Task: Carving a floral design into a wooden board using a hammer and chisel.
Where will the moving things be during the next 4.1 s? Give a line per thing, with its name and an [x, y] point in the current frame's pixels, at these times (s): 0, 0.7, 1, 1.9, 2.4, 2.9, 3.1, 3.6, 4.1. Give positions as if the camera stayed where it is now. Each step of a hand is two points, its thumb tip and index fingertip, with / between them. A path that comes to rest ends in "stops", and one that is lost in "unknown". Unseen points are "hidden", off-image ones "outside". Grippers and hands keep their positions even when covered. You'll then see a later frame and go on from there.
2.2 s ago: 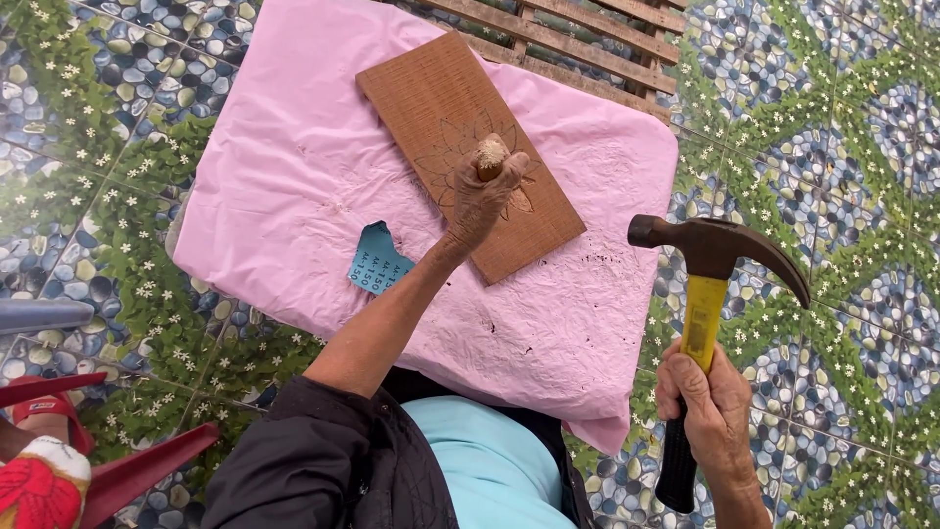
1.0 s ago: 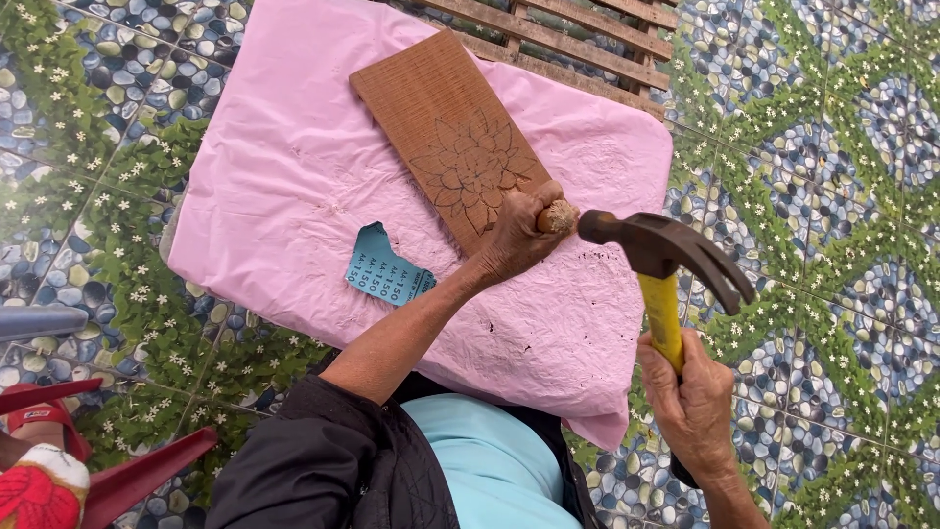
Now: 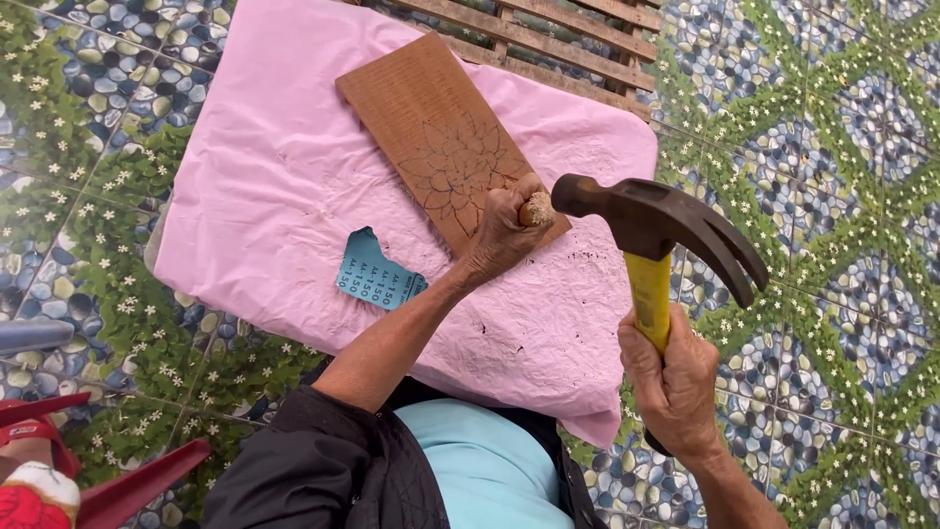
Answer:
claw hammer with yellow and black handle: [649, 287] [645, 265] [731, 288] [646, 332] [692, 327] [752, 337] [668, 340] [619, 324] [692, 342]
chisel with wooden handle: [529, 213] [533, 209] [535, 218] [144, 240] [208, 272] [195, 277] [181, 273] [209, 259] [233, 221]
pink table cloth: [405, 217] [405, 217] [405, 217] [416, 212] [458, 223] [456, 229] [461, 228] [462, 228] [465, 219]
left hand: [554, 209]/[548, 205] [556, 203]/[539, 211] [562, 204]/[543, 210] [186, 247]/[159, 221] [245, 271]/[212, 242] [227, 277]/[214, 249] [208, 273]/[206, 261] [241, 245]/[208, 226] [240, 197]/[234, 215]
right hand: [629, 332]/[629, 331] [645, 310]/[644, 321] [656, 322]/[672, 330] [635, 334]/[637, 323] [676, 329]/[678, 320] [702, 349]/[720, 341] [632, 350]/[649, 346] [589, 331]/[602, 329] [654, 338]/[671, 334]

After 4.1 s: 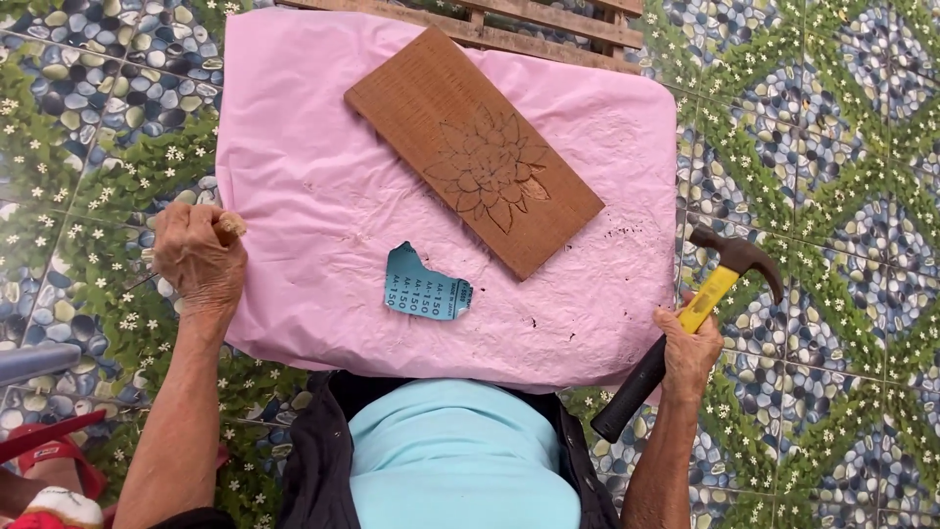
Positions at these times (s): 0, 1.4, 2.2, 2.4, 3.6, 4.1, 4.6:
claw hammer with yellow and black handle: [695, 312] [708, 312] [608, 229] [604, 237] [587, 263] [593, 263] [667, 315]
chisel with wooden handle: [217, 232] [172, 222] [196, 267] [176, 257] [170, 260] [193, 109] [214, 56]
left hand: [221, 207]/[217, 226] [217, 221]/[206, 228] [227, 264]/[210, 287] [215, 257]/[199, 269] [208, 265]/[203, 262] [214, 118]/[206, 109] [259, 66]/[239, 56]
right hand: [656, 310]/[673, 305] [667, 320]/[673, 316] [590, 247]/[590, 238] [584, 248]/[585, 242] [553, 272]/[562, 251] [561, 273]/[568, 251] [626, 326]/[633, 312]

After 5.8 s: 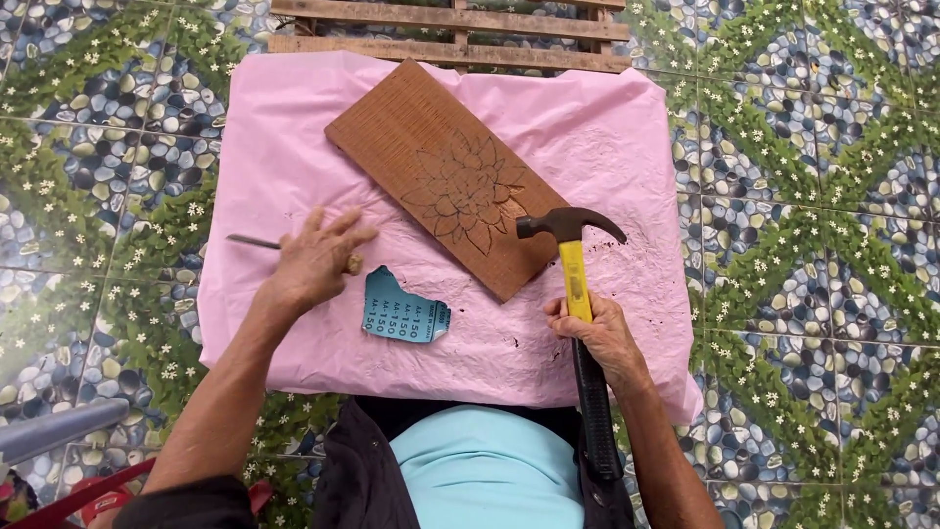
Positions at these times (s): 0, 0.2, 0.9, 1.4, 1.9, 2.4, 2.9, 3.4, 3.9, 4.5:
claw hammer with yellow and black handle: [579, 306] [583, 303] [621, 264] [615, 269] [609, 276] stops
chisel with wooden handle: [301, 253] [241, 282] [336, 293] [311, 290] [268, 231] [396, 273] [394, 289] [379, 349] [340, 322] [433, 228]
wooden board with flower carving: [455, 178] [455, 178] [455, 178] [455, 178] [455, 178] [450, 176] [453, 183] [434, 237] [419, 239] [419, 239]
blue sandpaper scrap: [399, 310] [399, 310] [409, 316] [395, 308] [353, 226] [343, 228] [343, 228] hidden hidden hidden
pink table cloth: [444, 242] [440, 242] [418, 252] stops
left hand: [343, 267]/[375, 234] [293, 295]/[328, 256] [385, 309]/[403, 272] [345, 304]/[358, 289] [308, 233]/[312, 220] [435, 277]/[430, 251] [434, 295]/[429, 267] [414, 364]/[416, 344] [404, 304]/[392, 293] [477, 225]/[478, 212]
right hand: [548, 325]/[560, 318] [553, 319]/[565, 311] [603, 264]/[615, 259] [605, 275]/[628, 286] [563, 220]/[584, 190] [529, 236]/[564, 199] [547, 173]/[556, 193] [540, 200]/[553, 217] [535, 193]/[537, 190] [596, 296]/[630, 298]

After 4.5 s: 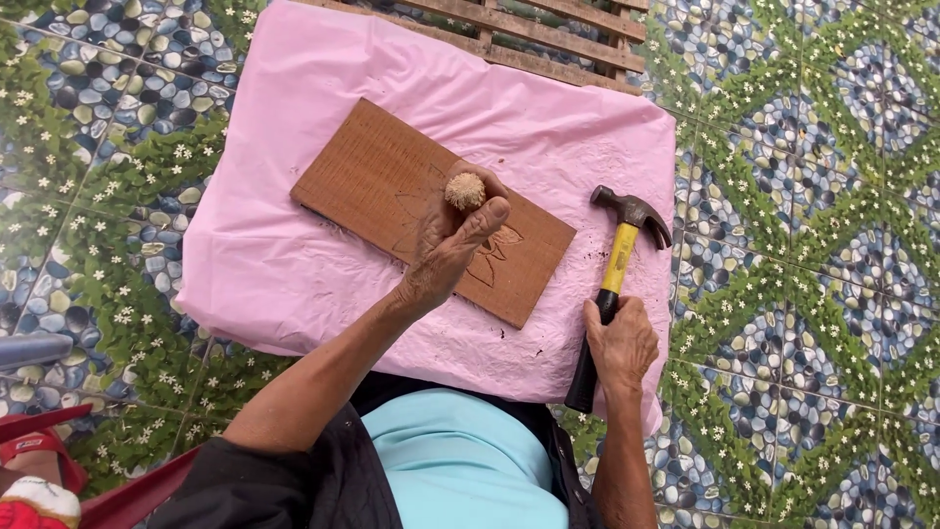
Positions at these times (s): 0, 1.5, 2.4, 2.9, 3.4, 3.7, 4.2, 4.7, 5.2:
claw hammer with yellow and black handle: [613, 279] [582, 333] [582, 338] [582, 339] [581, 338] [667, 305] [734, 289] [714, 306] [617, 324]
chisel with wooden handle: [464, 197] [486, 200] [546, 210] [561, 215] [558, 215] [561, 221] [557, 227] [552, 222] [460, 227]
left hand: [509, 201]/[510, 189] [530, 187]/[505, 210] [579, 224]/[554, 218] [596, 226]/[562, 221] [593, 223]/[558, 224] [589, 220]/[573, 224] [582, 220]/[568, 224] [577, 215]/[560, 224] [481, 235]/[463, 223]
right hand: [587, 302]/[618, 309] [564, 342]/[561, 336] [558, 348]/[557, 340] [560, 346]/[558, 339] [560, 344]/[557, 338] [632, 327]/[631, 319] [697, 329]/[689, 321] [680, 337]/[673, 335] [582, 325]/[586, 332]

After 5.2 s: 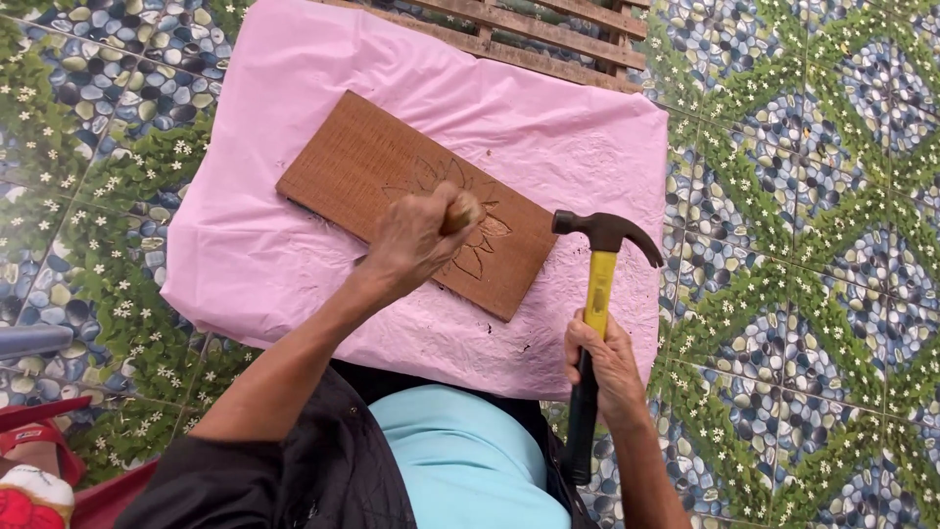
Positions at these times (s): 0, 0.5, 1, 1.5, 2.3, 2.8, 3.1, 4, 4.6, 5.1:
claw hammer with yellow and black handle: [596, 316] [569, 289] [577, 253] [539, 280] [563, 333] [561, 335] [561, 335] [562, 337] [713, 258] [717, 258]
chisel with wooden handle: [448, 220] [367, 284] [362, 286] [361, 285] [385, 172] [472, 155] [485, 160] [547, 171] [567, 190] [574, 195]
wooden board with flower carving: [419, 204] [422, 206] [422, 200] [423, 192] stops
left hand: [470, 229]/[451, 216] [410, 286]/[402, 269] [410, 291]/[407, 272] [410, 291]/[408, 274] [417, 183]/[421, 171] [505, 161]/[502, 151] [520, 162]/[509, 164] [577, 178]/[556, 174] [596, 191]/[578, 182] [594, 192]/[580, 188]
right hand: [570, 320]/[574, 328] [545, 287]/[546, 279] [548, 259]/[551, 259] [515, 281]/[519, 282] [550, 332]/[548, 333] [551, 337]/[546, 336] [552, 338]/[545, 335] [555, 337]/[545, 335] [674, 280]/[666, 279] [682, 290]/[672, 294]

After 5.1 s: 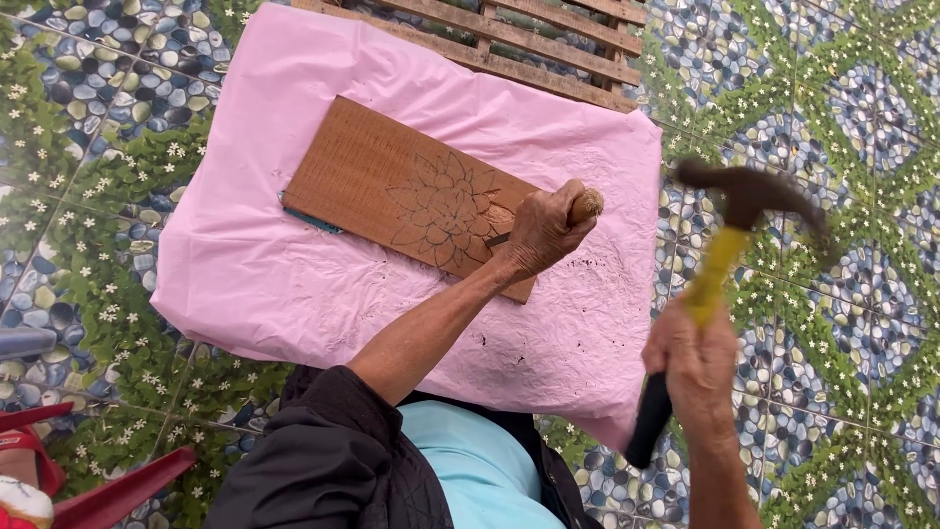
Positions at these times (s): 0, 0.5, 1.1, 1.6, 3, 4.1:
claw hammer with yellow and black handle: [709, 279] [791, 253] [706, 329] [679, 307] [685, 259] [696, 252]
chisel with wooden handle: [570, 212] [561, 206] [519, 163] [540, 167] [545, 189] [542, 183]
left hand: [589, 209]/[576, 205] [584, 201]/[570, 196] [550, 160]/[533, 171] [566, 163]/[554, 161] [563, 187]/[551, 188] [558, 179]/[551, 181]
right hand: [675, 310]/[666, 313] [715, 284]/[707, 293] [685, 356]/[668, 356] [660, 328]/[645, 322] [677, 275]/[660, 277] [683, 267]/[667, 281]

